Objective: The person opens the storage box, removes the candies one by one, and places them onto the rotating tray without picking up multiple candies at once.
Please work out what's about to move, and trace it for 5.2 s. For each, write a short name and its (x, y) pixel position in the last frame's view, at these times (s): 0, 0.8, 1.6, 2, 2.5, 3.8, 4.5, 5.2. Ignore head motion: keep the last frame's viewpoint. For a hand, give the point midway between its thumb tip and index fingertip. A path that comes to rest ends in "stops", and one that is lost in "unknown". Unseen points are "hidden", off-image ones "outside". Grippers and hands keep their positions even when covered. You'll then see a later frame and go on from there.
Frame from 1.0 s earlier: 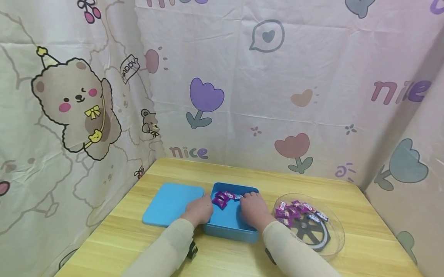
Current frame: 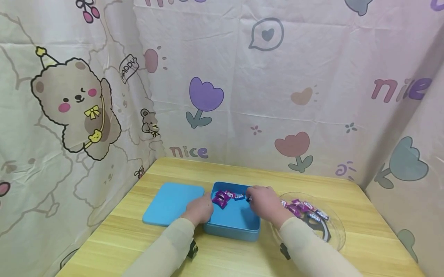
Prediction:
blue wrapped candy: (248, 199) hidden (306, 219) hidden hidden (310, 221) stops
blue wrapped candy: hidden (251, 202) (251, 202) (251, 202) (251, 202) hidden (246, 199) (277, 210)
right hand: (245, 201) (290, 210) (305, 222) (297, 218) (264, 204) (239, 207) (244, 204) (281, 210)

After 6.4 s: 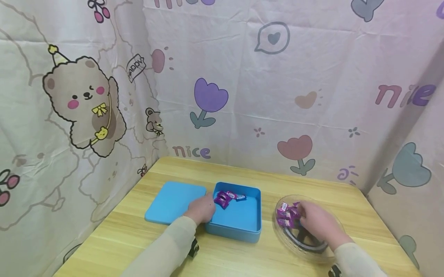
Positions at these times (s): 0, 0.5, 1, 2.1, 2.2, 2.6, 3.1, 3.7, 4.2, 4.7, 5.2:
blue wrapped candy: (240, 197) (240, 197) (240, 197) (240, 204) (240, 204) (240, 204) (240, 203) (274, 206) (295, 218) (300, 227) hidden
right hand: (297, 219) (261, 208) (237, 204) (236, 209) (236, 209) (236, 210) (234, 205) (269, 207) (293, 220) (296, 230) (287, 217)

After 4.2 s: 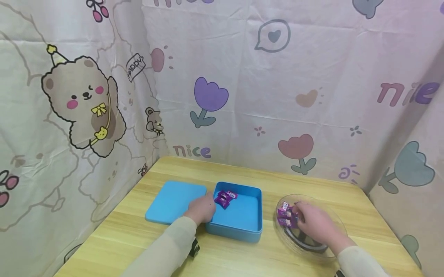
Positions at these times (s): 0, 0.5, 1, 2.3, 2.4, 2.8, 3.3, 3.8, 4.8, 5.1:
blue wrapped candy: (296, 218) (301, 227) hidden (304, 230) stops
purple wrapped candy: (232, 195) (232, 195) (232, 195) (230, 194) (230, 195) (234, 199) (237, 206) (240, 203) (287, 226) (288, 230)
right hand: (293, 220) (297, 230) (288, 217) (225, 202) (224, 202) (229, 205) (232, 210) (235, 207) (284, 229) (283, 234)

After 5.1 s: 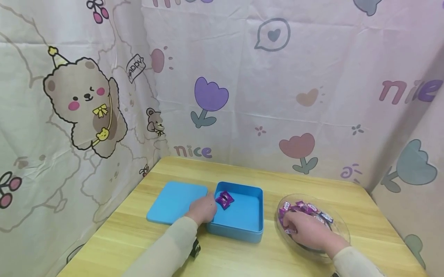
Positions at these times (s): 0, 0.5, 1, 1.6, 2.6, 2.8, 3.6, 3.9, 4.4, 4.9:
purple wrapped candy: (223, 202) (223, 202) (223, 202) (222, 202) (229, 211) (229, 213) (256, 207) (278, 215) (306, 233) (303, 239)
right hand: (284, 234) (279, 224) (249, 212) (219, 209) (225, 217) (227, 218) (253, 212) (275, 220) (304, 237) (303, 241)

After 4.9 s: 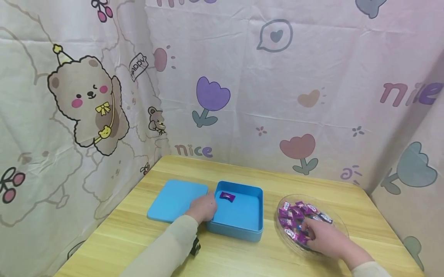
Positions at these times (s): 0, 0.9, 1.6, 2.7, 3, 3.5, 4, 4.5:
purple wrapped candy: (227, 196) (227, 196) (227, 196) (222, 205) (226, 211) (233, 208) (265, 202) (309, 215)
right hand: (302, 241) (248, 223) (229, 222) (216, 214) (221, 214) (228, 213) (259, 205) (306, 221)

